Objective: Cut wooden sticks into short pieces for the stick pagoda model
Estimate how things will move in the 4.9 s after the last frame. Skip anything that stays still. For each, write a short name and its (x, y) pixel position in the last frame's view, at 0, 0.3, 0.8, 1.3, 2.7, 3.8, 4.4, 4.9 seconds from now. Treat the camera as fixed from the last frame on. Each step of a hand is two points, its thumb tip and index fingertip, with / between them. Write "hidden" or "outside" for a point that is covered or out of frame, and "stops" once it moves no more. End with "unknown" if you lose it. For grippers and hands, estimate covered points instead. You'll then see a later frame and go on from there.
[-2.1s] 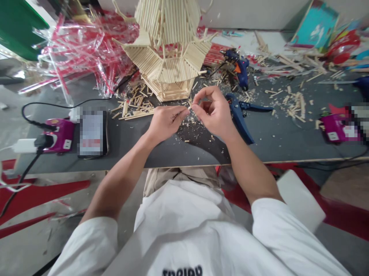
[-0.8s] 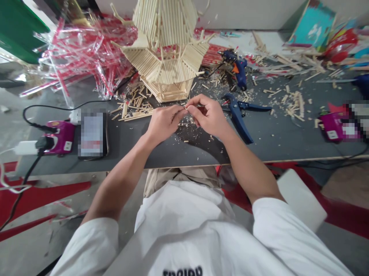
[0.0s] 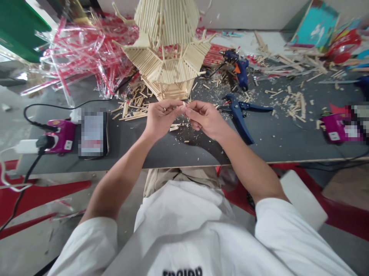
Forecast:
short wooden stick piece: (183, 105) (186, 107) (186, 110) (185, 112) (187, 114) (187, 119) (184, 119) (181, 113)
left hand: (188, 107)/(184, 107) (191, 109)/(184, 112) (192, 113)/(185, 115) (192, 116)/(184, 118) (189, 116)/(181, 125) (186, 123)/(175, 130) (185, 121)/(179, 129) (186, 114)/(178, 121)
right hand: (185, 111)/(188, 114) (191, 106)/(190, 107) (188, 109)/(188, 111) (185, 117)/(189, 116) (186, 115)/(190, 114) (192, 119)/(191, 121) (200, 106)/(202, 108) (183, 115)/(182, 112)

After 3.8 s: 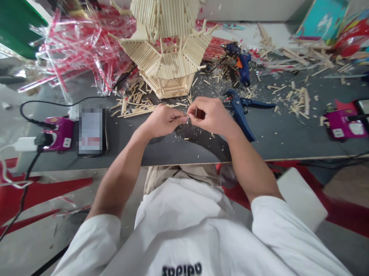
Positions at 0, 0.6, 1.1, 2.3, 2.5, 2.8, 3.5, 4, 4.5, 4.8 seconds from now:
short wooden stick piece: (187, 116) (184, 115) (180, 109) (162, 108) hidden hidden hidden hidden hidden hidden
short wooden stick piece: hidden hidden hidden (172, 128) (181, 112) (188, 101) (184, 105) (185, 109) (187, 106) (186, 106)
left hand: (186, 120)/(175, 127) (184, 118)/(178, 126) (185, 110)/(178, 118) (171, 105)/(172, 99) (177, 102)/(175, 102) (185, 104)/(186, 97) (188, 108)/(183, 109) (187, 112)/(186, 111) (189, 109)/(185, 111) (190, 110)/(185, 111)
right hand: (191, 116)/(191, 118) (199, 102)/(201, 104) (182, 111)/(182, 109) (175, 126)/(175, 128) (181, 113)/(182, 115) (190, 99)/(188, 106) (187, 103)/(186, 105) (183, 107)/(187, 110) (189, 100)/(189, 106) (185, 107)/(191, 101)

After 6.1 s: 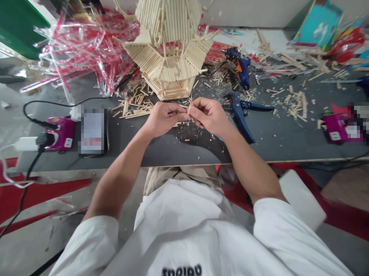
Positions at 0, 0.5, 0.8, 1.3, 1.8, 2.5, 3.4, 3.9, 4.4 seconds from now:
short wooden stick piece: (188, 113) (188, 113) (187, 114) (187, 121) (187, 122) (184, 111) stops
left hand: (194, 117)/(186, 118) (194, 119)/(186, 121) (193, 121)/(185, 123) (193, 129)/(184, 132) (192, 131)/(183, 133) (190, 112)/(182, 119) (189, 106)/(180, 115) stops
right hand: (189, 111)/(191, 113) (189, 112)/(187, 111) (188, 115)/(188, 115) (189, 119)/(189, 124) (187, 121)/(189, 124) (182, 121)/(184, 112) (183, 116)/(186, 106) (182, 112)/(189, 103) (193, 100)/(192, 98)

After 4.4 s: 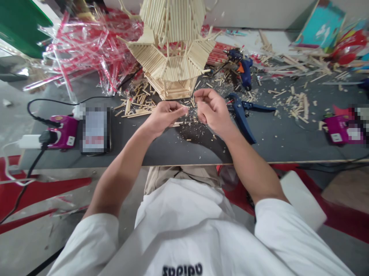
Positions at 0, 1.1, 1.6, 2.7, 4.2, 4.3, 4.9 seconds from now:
short wooden stick piece: (175, 126) (177, 124) (192, 103) (191, 111) (188, 116) stops
left hand: (192, 108)/(181, 115) (174, 101)/(172, 101) (192, 104)/(191, 103) (195, 114)/(188, 116) (193, 118)/(185, 124) stops
right hand: (196, 100)/(195, 98) (179, 121)/(180, 123) (193, 102)/(191, 111) (191, 111)/(194, 108) (190, 118)/(187, 108) (190, 118)/(187, 108) (190, 118)/(186, 112)

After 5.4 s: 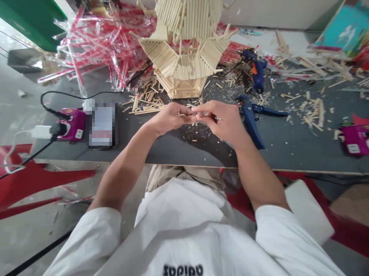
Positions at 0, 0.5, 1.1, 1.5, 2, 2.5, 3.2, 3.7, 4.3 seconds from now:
short wooden stick piece: (195, 115) (195, 115) (195, 117) (195, 116) (196, 111) (197, 107) (196, 113) (196, 118) (199, 111)
left hand: (203, 122)/(194, 124) (202, 119)/(194, 122) (200, 124)/(194, 125) (201, 122)/(195, 124) (202, 114)/(195, 117) (199, 110)/(192, 113) (201, 116)/(194, 119) (202, 119)/(194, 122) (204, 112)/(195, 117)
right hand: (200, 116)/(192, 112) (200, 116)/(189, 110) (201, 119)/(192, 115) (201, 120)/(192, 115) (200, 117)/(194, 110) (201, 112)/(198, 106) (200, 115)/(198, 115) (199, 118)/(199, 119) (199, 114)/(200, 113)

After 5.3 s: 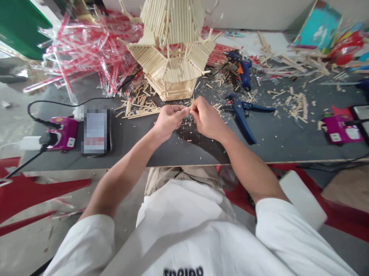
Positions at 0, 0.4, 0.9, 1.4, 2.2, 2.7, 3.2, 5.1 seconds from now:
short wooden stick piece: (189, 110) (184, 102) (188, 106) (188, 111) (174, 122) (175, 122) (175, 122) hidden
left hand: (195, 108)/(187, 114) (187, 101)/(177, 111) (193, 108)/(186, 115) (194, 112)/(188, 118) (158, 90)/(156, 96) (172, 108)/(175, 109) (170, 112)/(171, 114) (186, 126)/(184, 127)
right hand: (190, 112)/(192, 113) (198, 105)/(197, 105) (197, 105)/(191, 104) (191, 115)/(189, 112) (180, 122)/(177, 123) (192, 111)/(190, 112) (238, 108)/(243, 103) unknown

